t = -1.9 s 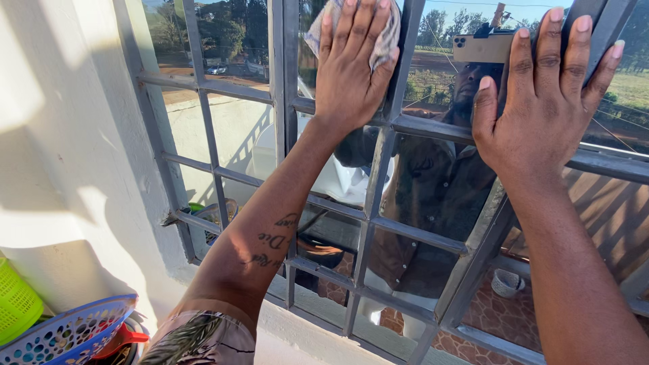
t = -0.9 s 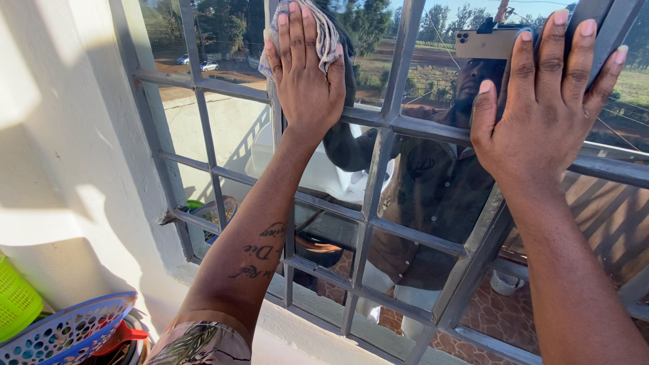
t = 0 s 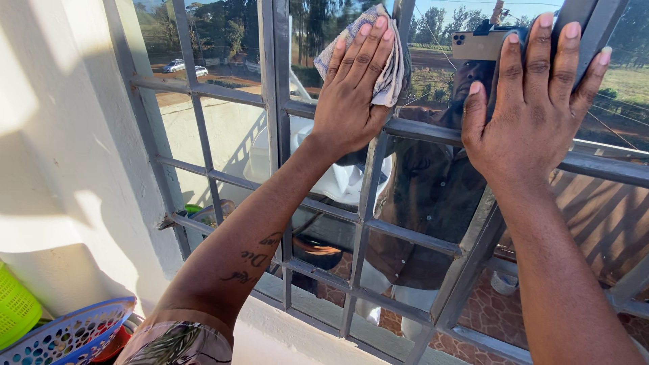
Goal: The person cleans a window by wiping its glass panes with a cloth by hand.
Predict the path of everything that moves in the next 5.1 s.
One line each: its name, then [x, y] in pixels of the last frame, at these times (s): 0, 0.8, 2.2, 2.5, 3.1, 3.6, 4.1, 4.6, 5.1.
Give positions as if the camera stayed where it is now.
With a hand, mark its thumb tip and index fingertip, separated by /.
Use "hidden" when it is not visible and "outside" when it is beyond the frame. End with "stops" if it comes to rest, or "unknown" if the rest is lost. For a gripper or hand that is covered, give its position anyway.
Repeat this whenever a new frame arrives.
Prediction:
gray and blue cleaning cloth: [363, 55] [346, 107] [343, 120] [298, 116] [313, 185] [409, 233] [469, 68] [490, 47] [493, 18]
left hand: [389, 83]/[393, 32] [369, 132]/[360, 87] [356, 138]/[341, 105] [324, 124]/[302, 94] [299, 163]/[324, 162] [436, 287]/[425, 198] [368, 223]/[366, 180] [339, 159]/[327, 134] [363, 126]/[347, 87]
right hand: [480, 81]/[512, 41] [478, 93]/[513, 44] [483, 106]/[502, 52] [479, 106]/[497, 54] [464, 104]/[481, 49] [471, 234]/[421, 212] [415, 95]/[474, 51] [439, 85]/[475, 39] [440, 32]/outside

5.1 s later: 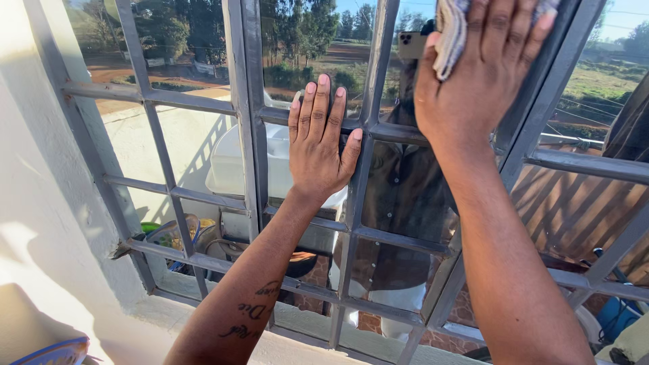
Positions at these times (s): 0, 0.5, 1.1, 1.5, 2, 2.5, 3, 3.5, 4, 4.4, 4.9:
gray and blue cleaning cloth: [487, 20] [408, 25] [482, 28] [492, 85] [480, 127] [437, 139] [411, 58] [491, 65] [513, 102] [596, 49] outside
left hand: [358, 129]/[339, 89] [359, 132]/[341, 91] [358, 133]/[342, 97] [356, 132]/[340, 96] [358, 132]/[341, 98] [353, 131]/[342, 99] [347, 133]/[340, 103] [345, 134]/[335, 101] [346, 134]/[336, 102] [344, 132]/[332, 102] [411, 127]/[395, 101]
right hand: [437, 34]/outside [373, 52]/[402, 3] [439, 43]/outside [446, 112]/[495, 79] [442, 150]/[482, 117] [403, 165]/[429, 131] [382, 87]/[409, 47] [448, 89]/[488, 57] [471, 132]/[511, 94] [547, 52]/[596, 9] [645, 69]/outside

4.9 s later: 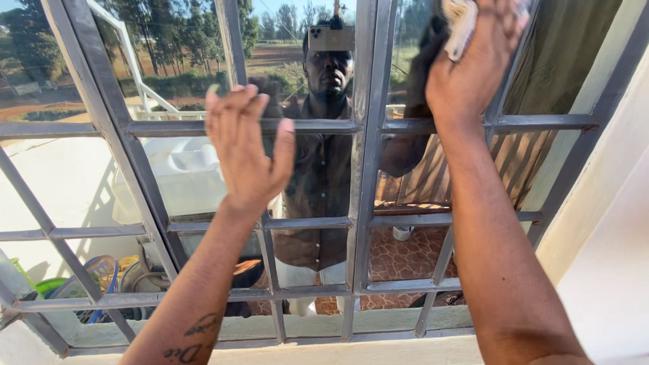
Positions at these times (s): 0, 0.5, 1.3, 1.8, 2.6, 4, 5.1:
gray and blue cleaning cloth: [477, 16] [502, 17] [417, 37] [455, 88] [441, 109] [443, 115] [450, 113]
left hand: [282, 119]/[260, 96] [412, 119]/[390, 70] [419, 140]/[385, 77] [412, 143]/[372, 81] [411, 139]/[376, 84] [409, 139]/[379, 88] [383, 115]/[369, 87]
right hand: [457, 42]/outside [464, 36]/outside [407, 40]/[403, 19] [436, 109]/[444, 82] [437, 125]/[433, 115] [431, 143]/[434, 117] [422, 138]/[447, 110]

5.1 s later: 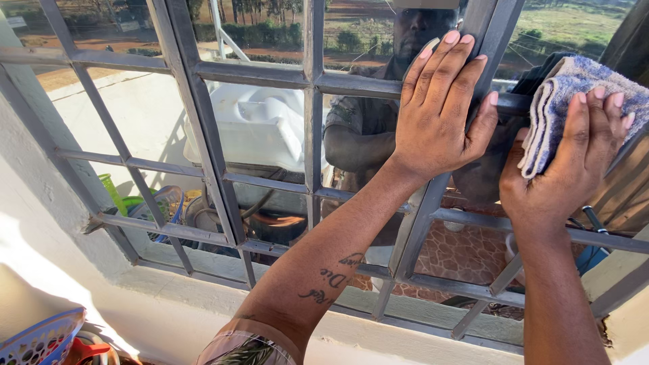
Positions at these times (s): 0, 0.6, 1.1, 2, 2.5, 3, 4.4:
gray and blue cleaning cloth: [583, 103] [599, 103] [615, 47] outside outside outside [554, 88]
right hand: [530, 131]/[579, 99] [560, 127]/[596, 107] [552, 92]/[590, 57] [530, 24]/outside outside outside [511, 135]/[531, 86]

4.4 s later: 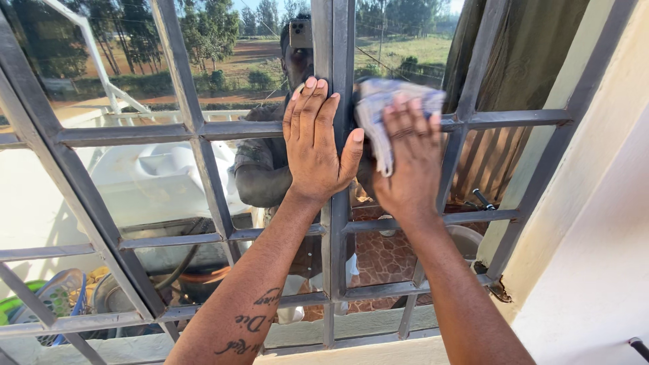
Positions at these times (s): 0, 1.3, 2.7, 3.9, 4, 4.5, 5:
gray and blue cleaning cloth: [399, 112] [601, 101] [526, 40] [516, 60] [511, 82] [543, 108] [503, 116]
right hand: [381, 152]/[384, 112] [567, 119]/[595, 97] [482, 69]/[519, 26] [471, 104]/[501, 60] [473, 111]/[505, 71] [510, 130]/[543, 102] [471, 140]/[486, 114]

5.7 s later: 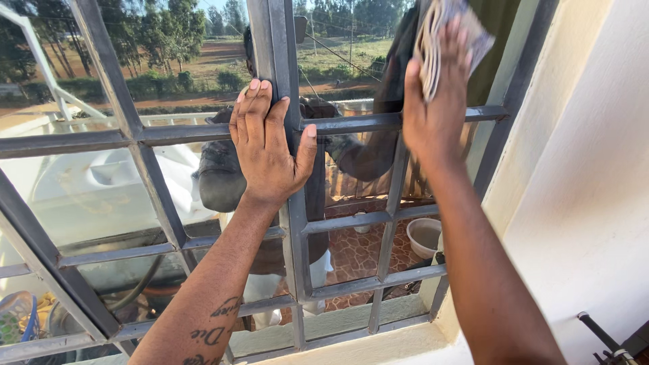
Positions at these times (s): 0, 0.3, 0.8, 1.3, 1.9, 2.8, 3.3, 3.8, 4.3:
gray and blue cleaning cloth: [453, 41] [463, 34] [470, 29] [521, 35] [533, 26] [536, 37] [490, 141] [483, 149] [491, 136]
right hand: [414, 69]/[444, 31] [422, 55]/[454, 18] [429, 52]/[462, 10] [478, 44]/[531, 13] [491, 30]/outside [505, 38]/[556, 23] [461, 143]/[499, 140] [456, 157]/[485, 147] [462, 146]/[493, 138]

